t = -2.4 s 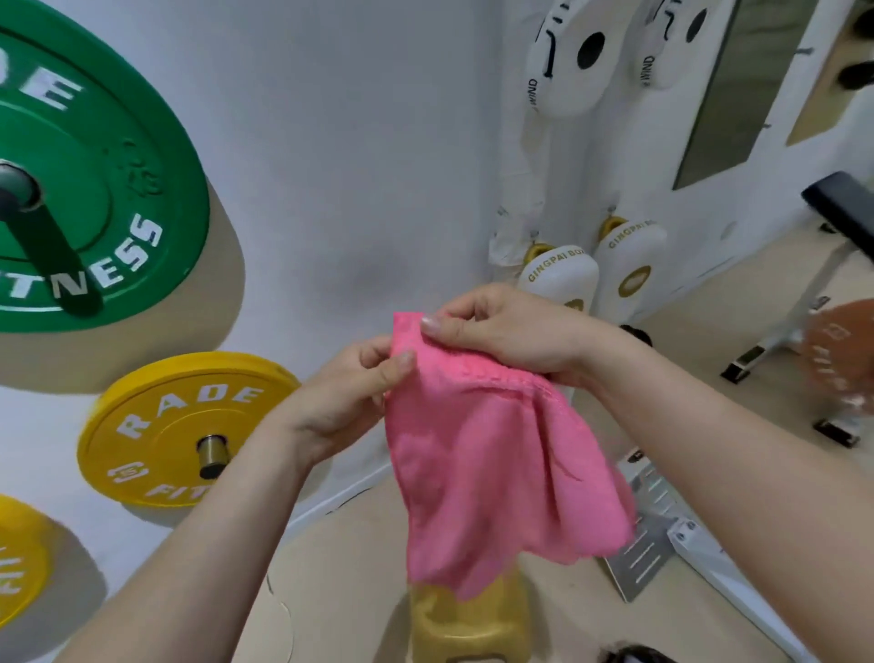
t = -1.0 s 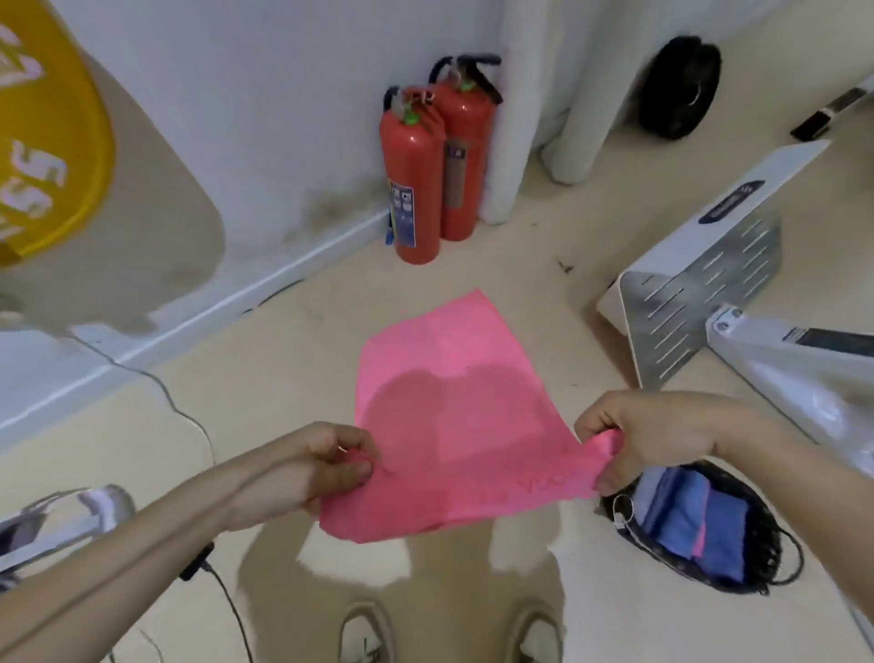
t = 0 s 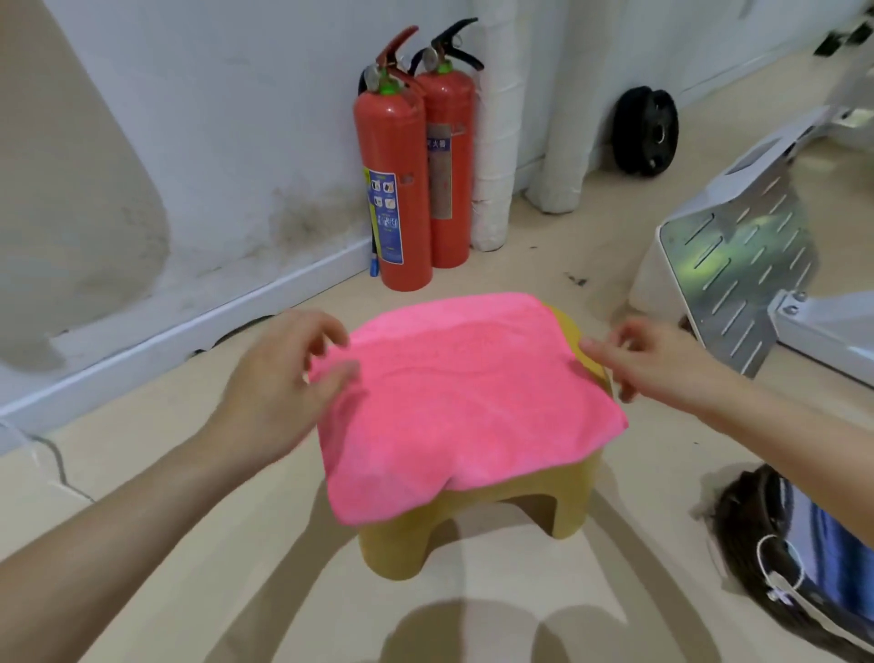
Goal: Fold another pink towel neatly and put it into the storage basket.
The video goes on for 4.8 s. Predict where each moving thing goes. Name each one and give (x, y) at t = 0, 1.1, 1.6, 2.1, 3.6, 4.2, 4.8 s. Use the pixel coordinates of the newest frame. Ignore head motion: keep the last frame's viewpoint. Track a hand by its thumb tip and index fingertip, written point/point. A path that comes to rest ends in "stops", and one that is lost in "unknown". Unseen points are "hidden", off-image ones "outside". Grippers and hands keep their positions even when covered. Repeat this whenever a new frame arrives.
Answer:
pink towel: (464, 403) (474, 412) (481, 410) (487, 367) (533, 299) (594, 208) (694, 255)
left hand: (358, 361)/(346, 345) (353, 348)/(336, 361) (379, 292)/(373, 288) (443, 225)/(454, 209) (458, 308)/(418, 331) (495, 361)/(455, 354) (721, 103)/(627, 179)
right hand: (575, 342)/(600, 357) (526, 313)/(527, 292) (495, 270)/(500, 273) (441, 211)/(447, 209) outside outside outside

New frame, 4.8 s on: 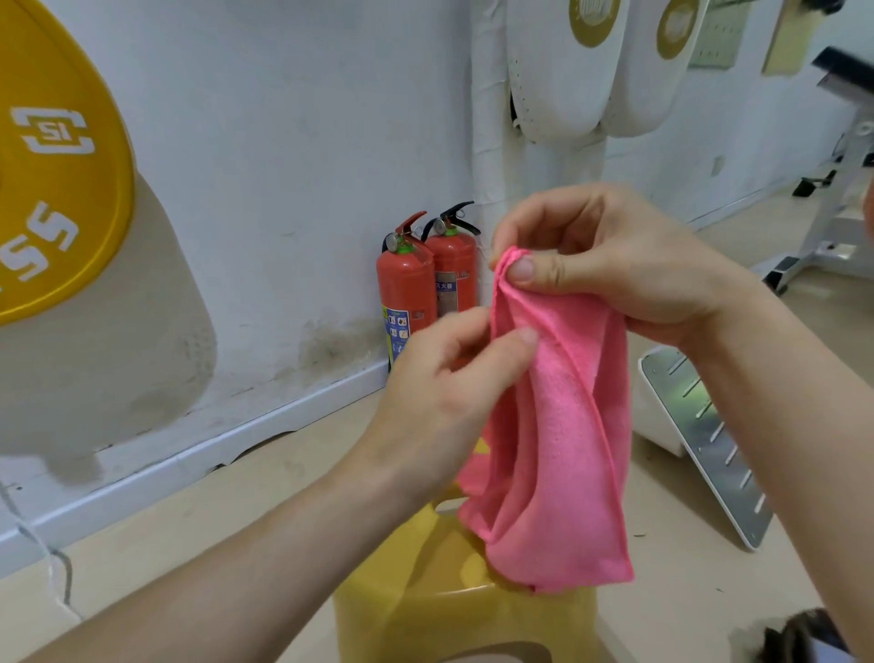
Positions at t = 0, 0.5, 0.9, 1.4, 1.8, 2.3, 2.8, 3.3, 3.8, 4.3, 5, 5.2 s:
pink towel: (557, 431) (575, 449) (547, 392) (539, 382) (465, 368) (455, 540) (463, 528) (466, 538) (450, 503) (452, 503) (461, 501) (462, 507)
left hand: (550, 341)/(520, 370) (526, 372)/(526, 383) (481, 364)/(501, 353) (499, 390)/(471, 417) (319, 392)/(318, 397) (360, 420)/(356, 428) (357, 414)/(364, 415) (486, 470)/(501, 474) (531, 527)/(543, 527) (527, 529)/(542, 528) (559, 554)/(574, 525) (541, 615)/(553, 536)
right hand: (511, 276)/(500, 262) (539, 244)/(531, 236) (522, 198)/(518, 193) (537, 180)/(537, 174) (618, 231)/(623, 224) (562, 383)/(560, 385) (531, 396)/(529, 399) (563, 440)/(549, 442) (590, 535)/(587, 537) (604, 568)/(597, 565) (610, 560)/(624, 563) (611, 576)/(640, 561)

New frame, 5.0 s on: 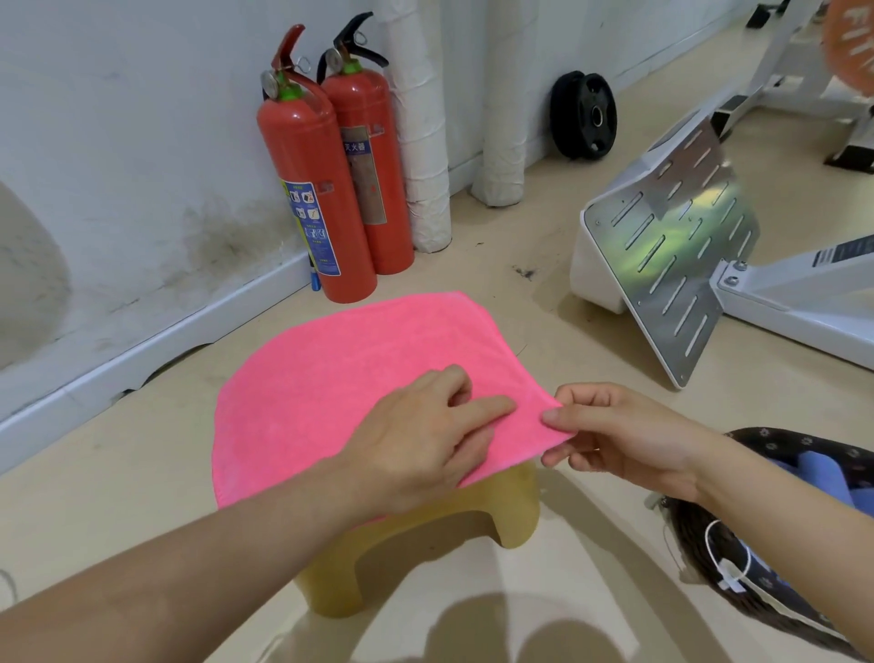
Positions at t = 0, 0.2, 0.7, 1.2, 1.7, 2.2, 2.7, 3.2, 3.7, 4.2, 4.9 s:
pink towel: (376, 390) (379, 396) (388, 415) (381, 434) (360, 437) (360, 382) (361, 383) (371, 382) (358, 427) (362, 406) (361, 390)
left hand: (490, 429)/(508, 396) (474, 491)/(486, 411) (244, 490)/(298, 455) (209, 577)/(289, 543) (162, 539)/(224, 500) (207, 363)/(233, 365) (221, 374)/(235, 379) (263, 359)/(245, 353) (298, 475)/(258, 504) (346, 550)/(370, 476) (305, 499)/(352, 444)
right hand: (544, 426)/(560, 427) (546, 441)/(577, 422) (562, 453)/(533, 418) (598, 521)/(570, 480) (600, 457)/(586, 448) (463, 269)/(467, 280) (463, 279)/(480, 281) (457, 286)/(473, 282) (361, 263)/(344, 228) (348, 445)/(349, 392) (386, 468)/(358, 452)

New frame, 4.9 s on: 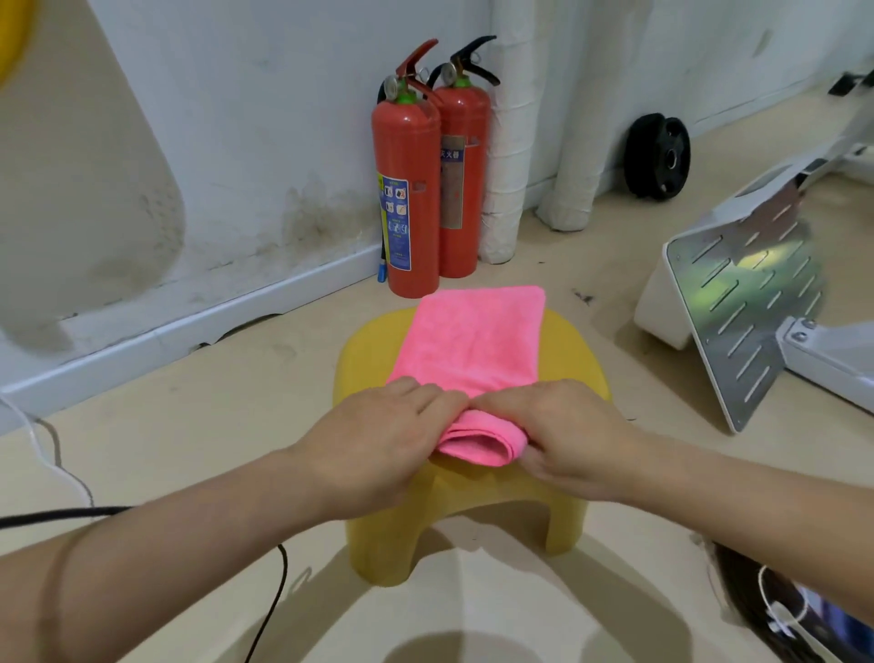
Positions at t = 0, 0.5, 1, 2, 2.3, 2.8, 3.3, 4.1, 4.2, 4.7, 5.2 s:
pink towel: (471, 366) (478, 406) (478, 379) (486, 385) (483, 381) (479, 364) (473, 375) (457, 367) (462, 368) (458, 358) (446, 324)
left hand: (405, 455)/(454, 414) (449, 398)/(460, 392) (445, 354)/(437, 305) (488, 377)/(487, 350) (475, 382)/(492, 356) (444, 395)/(479, 359) (442, 393)/(435, 396) (430, 339)/(432, 313) (431, 363)/(451, 349) (430, 375)/(448, 328) (387, 303)/(395, 301)
right hand: (491, 438)/(460, 421) (487, 390)/(496, 390) (496, 323)/(502, 323) (483, 337)/(481, 340) (489, 342)/(483, 306) (480, 436)/(488, 359) (540, 391)/(535, 393) (486, 334)/(496, 319) (491, 341)/(493, 341) (470, 375)/(469, 338) (473, 300)/(470, 313)

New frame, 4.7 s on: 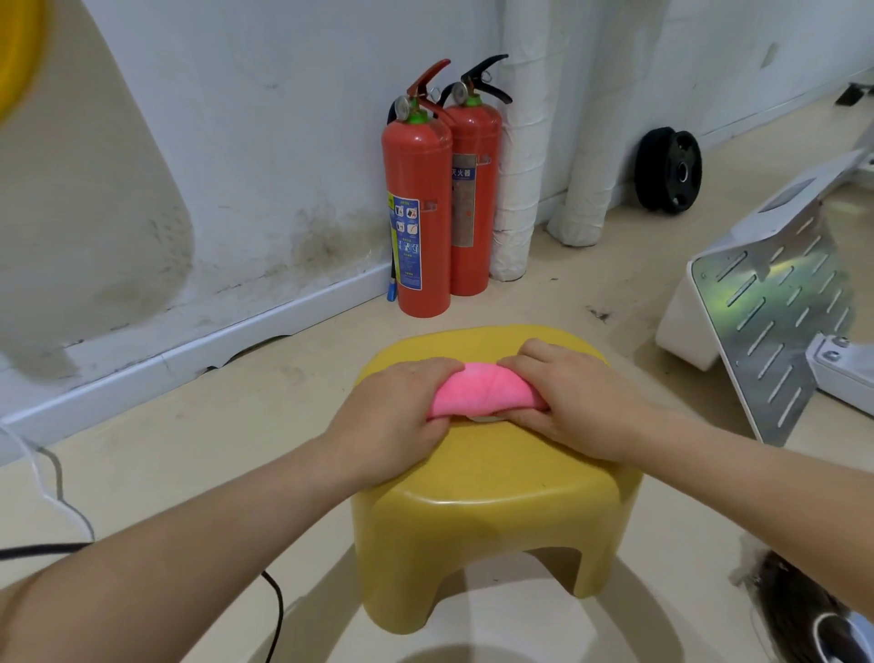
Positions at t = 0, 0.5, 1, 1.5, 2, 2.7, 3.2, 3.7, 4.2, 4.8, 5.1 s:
pink towel: (481, 391) (465, 354) (603, 316) (724, 392) outside outside outside outside outside outside outside
dark brown wicker basket: (815, 615) (815, 615) (815, 615) (815, 615) (815, 615) (815, 615) (815, 615) (815, 615) (815, 615) outside outside
left hand: (451, 410)/(469, 359) (404, 333)/(412, 330) (576, 338)/(582, 267) (729, 381)/(706, 319) outside outside outside outside outside (836, 584)/(811, 525) (842, 514)/(826, 487)
right hand: (495, 411)/(491, 368) (497, 330)/(493, 343) (580, 284)/(578, 315) (739, 343)/(730, 342) outside outside outside outside outside outside outside

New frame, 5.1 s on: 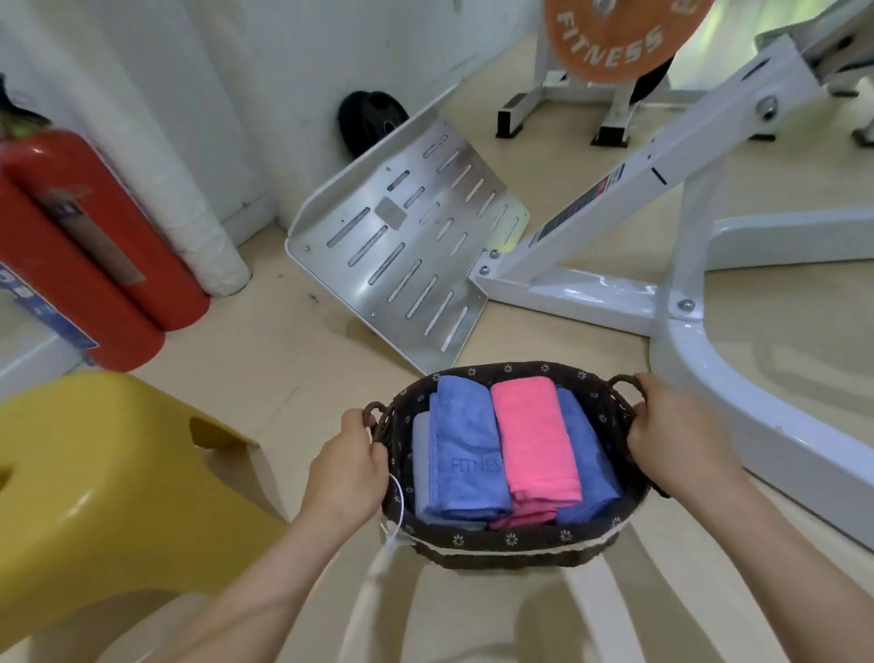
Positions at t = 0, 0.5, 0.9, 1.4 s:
pink towel: (535, 442) (172, 224) outside outside
dark brown wicker basket: (508, 468) (79, 290) outside outside
blue towel with FITNESS lettering: (467, 448) (50, 254) outside outside
left hand: (367, 439)/(368, 417) outside outside outside
right hand: (650, 414)/(631, 392) (304, 105)/(308, 137) (2, 281)/outside outside

